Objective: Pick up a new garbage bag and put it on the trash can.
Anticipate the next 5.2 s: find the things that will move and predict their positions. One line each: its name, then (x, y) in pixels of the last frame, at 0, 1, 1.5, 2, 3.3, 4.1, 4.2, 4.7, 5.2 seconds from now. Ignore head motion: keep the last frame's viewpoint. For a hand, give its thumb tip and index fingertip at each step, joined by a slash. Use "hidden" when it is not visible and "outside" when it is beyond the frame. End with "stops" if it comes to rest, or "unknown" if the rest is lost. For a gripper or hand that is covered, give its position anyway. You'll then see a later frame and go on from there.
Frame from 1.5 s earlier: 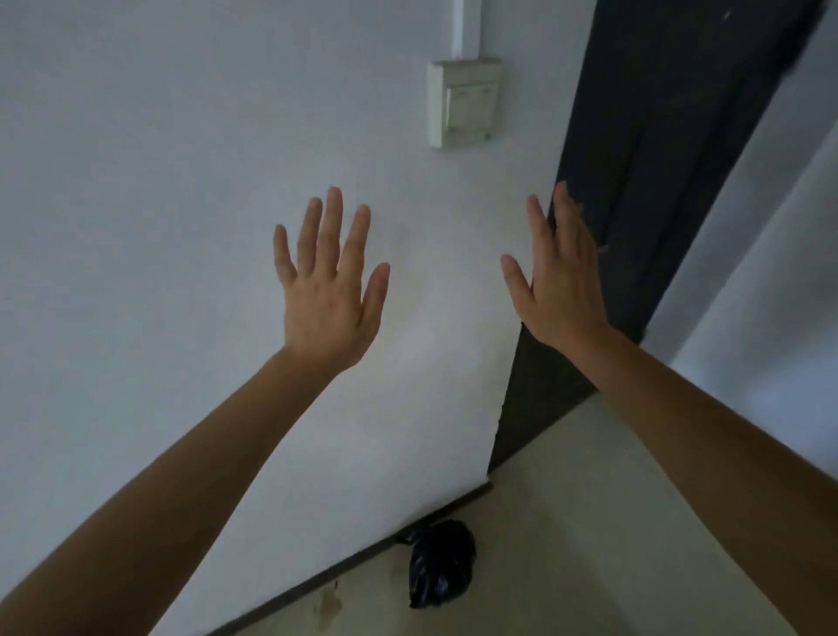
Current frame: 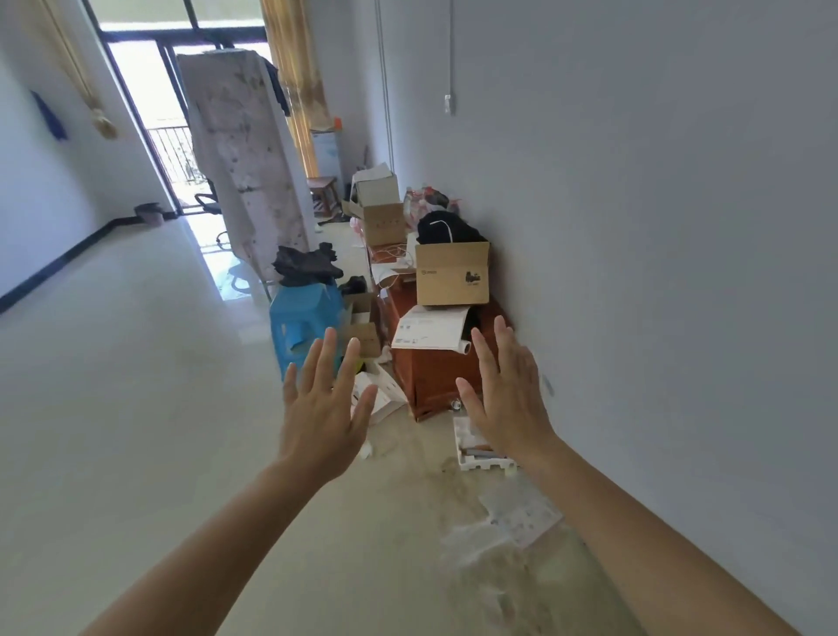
empty black garbage bag: (306, 265) (306, 265) (306, 265) (306, 265) (306, 265) (286, 212) (285, 206) (260, 208) (171, 217)
left hand: (370, 384)/(354, 344) (195, 208)/(187, 198) (198, 190)/(193, 184) (202, 193)/(202, 192) (300, 265)/(309, 262) (284, 198)/(285, 195) (281, 192)/(281, 188) (261, 204)/(274, 208) (194, 216)/(201, 219)
right hand: (461, 381)/(478, 332) (248, 219)/(254, 203) (238, 201)/(243, 190) (243, 204)/(251, 197) (306, 271)/(318, 268) (295, 214)/(307, 220) (288, 216)/(306, 220) (262, 210)/(263, 209) (148, 212)/(143, 207)

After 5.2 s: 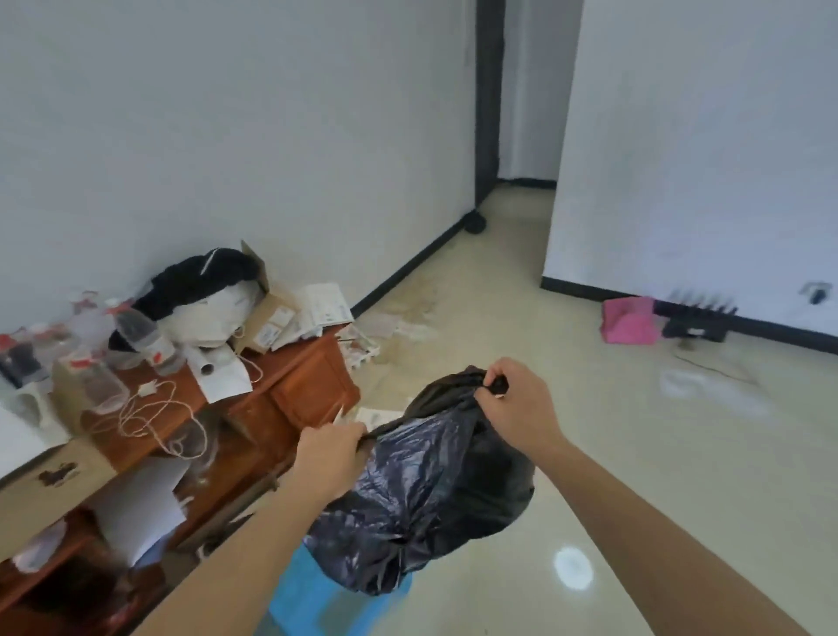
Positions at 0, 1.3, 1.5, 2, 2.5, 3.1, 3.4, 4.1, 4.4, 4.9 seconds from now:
empty black garbage bag: (422, 485) outside outside outside outside outside outside outside outside outside
left hand: (374, 436)/(364, 433) outside outside outside outside outside outside outside outside outside
right hand: (480, 392)/(486, 388) outside outside outside outside outside outside outside outside outside

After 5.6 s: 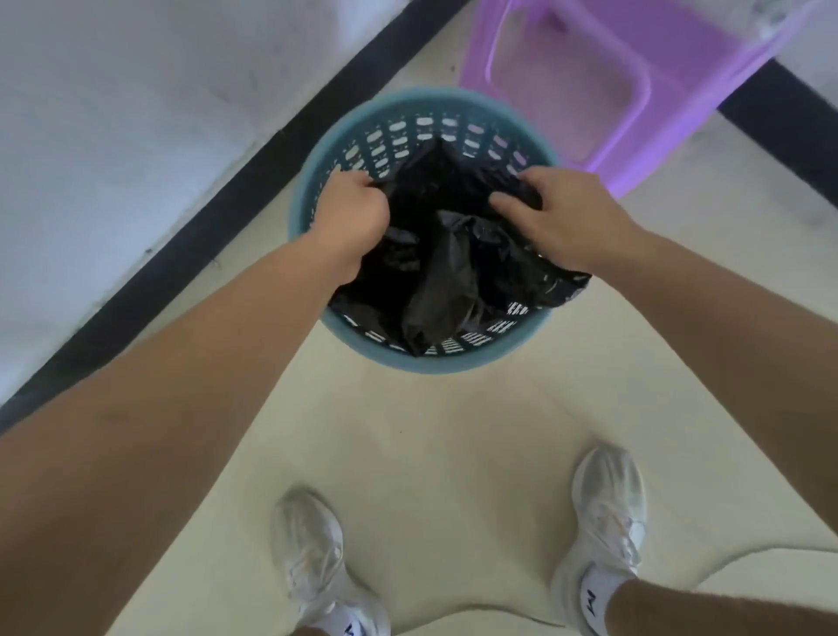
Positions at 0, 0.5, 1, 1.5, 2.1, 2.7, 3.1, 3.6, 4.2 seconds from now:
empty black garbage bag: (443, 256) (444, 212) (444, 186) (429, 188) (436, 170) (441, 183) (449, 152) (430, 152) (427, 121)
left hand: (359, 214)/(392, 197) (393, 151)/(420, 148) (287, 90)/(285, 95) (274, 55)/(305, 49) (317, 125)/(336, 126) (333, 91)/(323, 116) (316, 90)/(327, 60) (364, 29)/(309, 70) (289, 69)/(291, 44)
right hand: (493, 193)/(519, 209) (506, 108)/(509, 99) (618, 61)/(622, 16) (482, 140)/(459, 103) (477, 42)/(501, 91) (488, 119)/(496, 47) (539, 97)/(559, 58) (425, 109)/(490, 153) (432, 180)/(407, 157)

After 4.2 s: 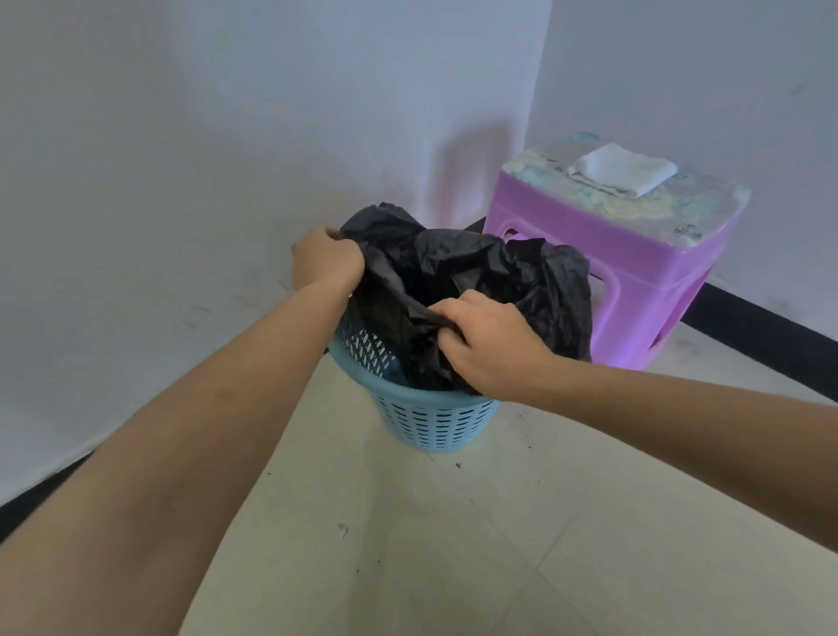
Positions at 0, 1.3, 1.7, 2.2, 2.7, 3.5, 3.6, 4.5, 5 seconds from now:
empty black garbage bag: (439, 288) (447, 302) (437, 312) (426, 297) (428, 300) (418, 315) (418, 308) (427, 323) (436, 327)
left hand: (340, 253)/(344, 243) (340, 308)/(345, 305) (355, 279)/(315, 267) (474, 327)/(461, 350) (484, 381)/(466, 358) (359, 319)/(312, 289) (353, 327)/(312, 291) (388, 360)/(392, 330) (348, 309)/(347, 255)
right hand: (441, 322)/(421, 308) (478, 368)/(457, 368) (476, 393)/(458, 375) (546, 288)/(541, 297) (541, 285)/(527, 289) (499, 293)/(513, 265) (505, 290)/(511, 262) (464, 365)/(462, 360) (515, 299)/(500, 249)

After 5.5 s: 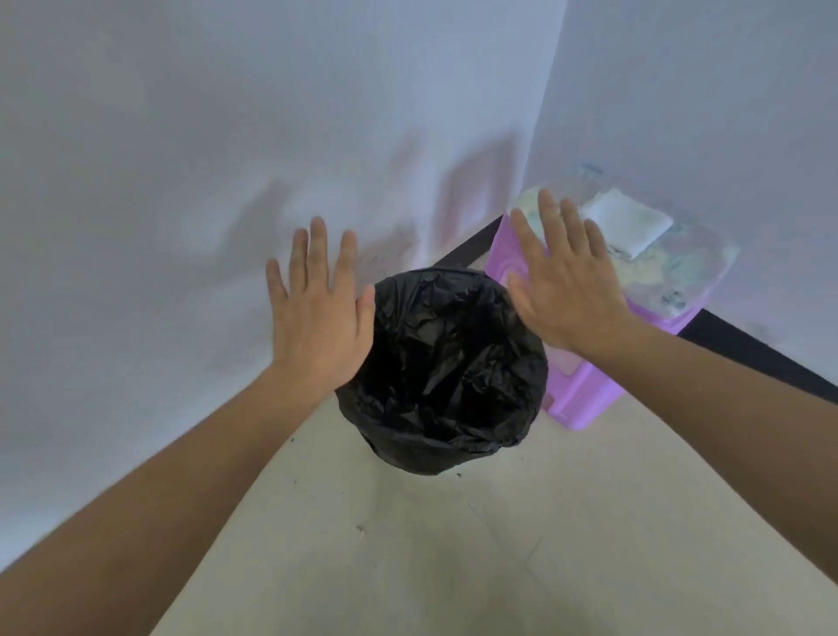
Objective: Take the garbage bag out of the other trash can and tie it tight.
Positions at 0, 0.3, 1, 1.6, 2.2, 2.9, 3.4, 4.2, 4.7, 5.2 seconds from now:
left hand: (365, 286)/(340, 235) outside unknown
right hand: (517, 273)/(525, 214) outside unknown

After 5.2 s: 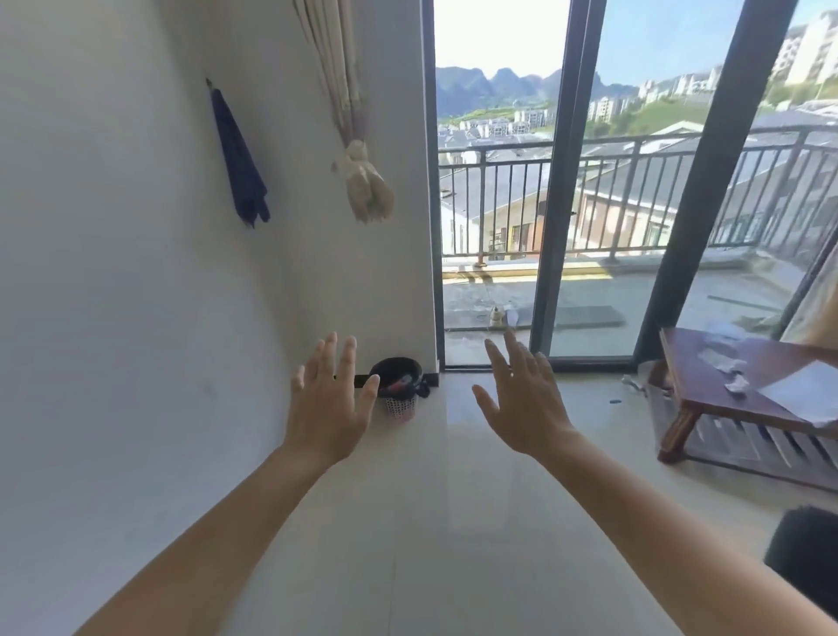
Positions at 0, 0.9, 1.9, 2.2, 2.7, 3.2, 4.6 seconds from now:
left hand: (372, 375)/(349, 339) (364, 259)/(355, 249) (373, 314)/(367, 313) (374, 359)/(370, 365) (373, 379)/(377, 379) (398, 353)/(398, 357) (391, 348)/(389, 347)
right hand: (476, 387)/(491, 344) (414, 270)/(423, 261) (409, 317)/(417, 318) (414, 360)/(426, 362) (417, 366)/(414, 375) (411, 371)/(414, 372) (396, 369)/(419, 355)

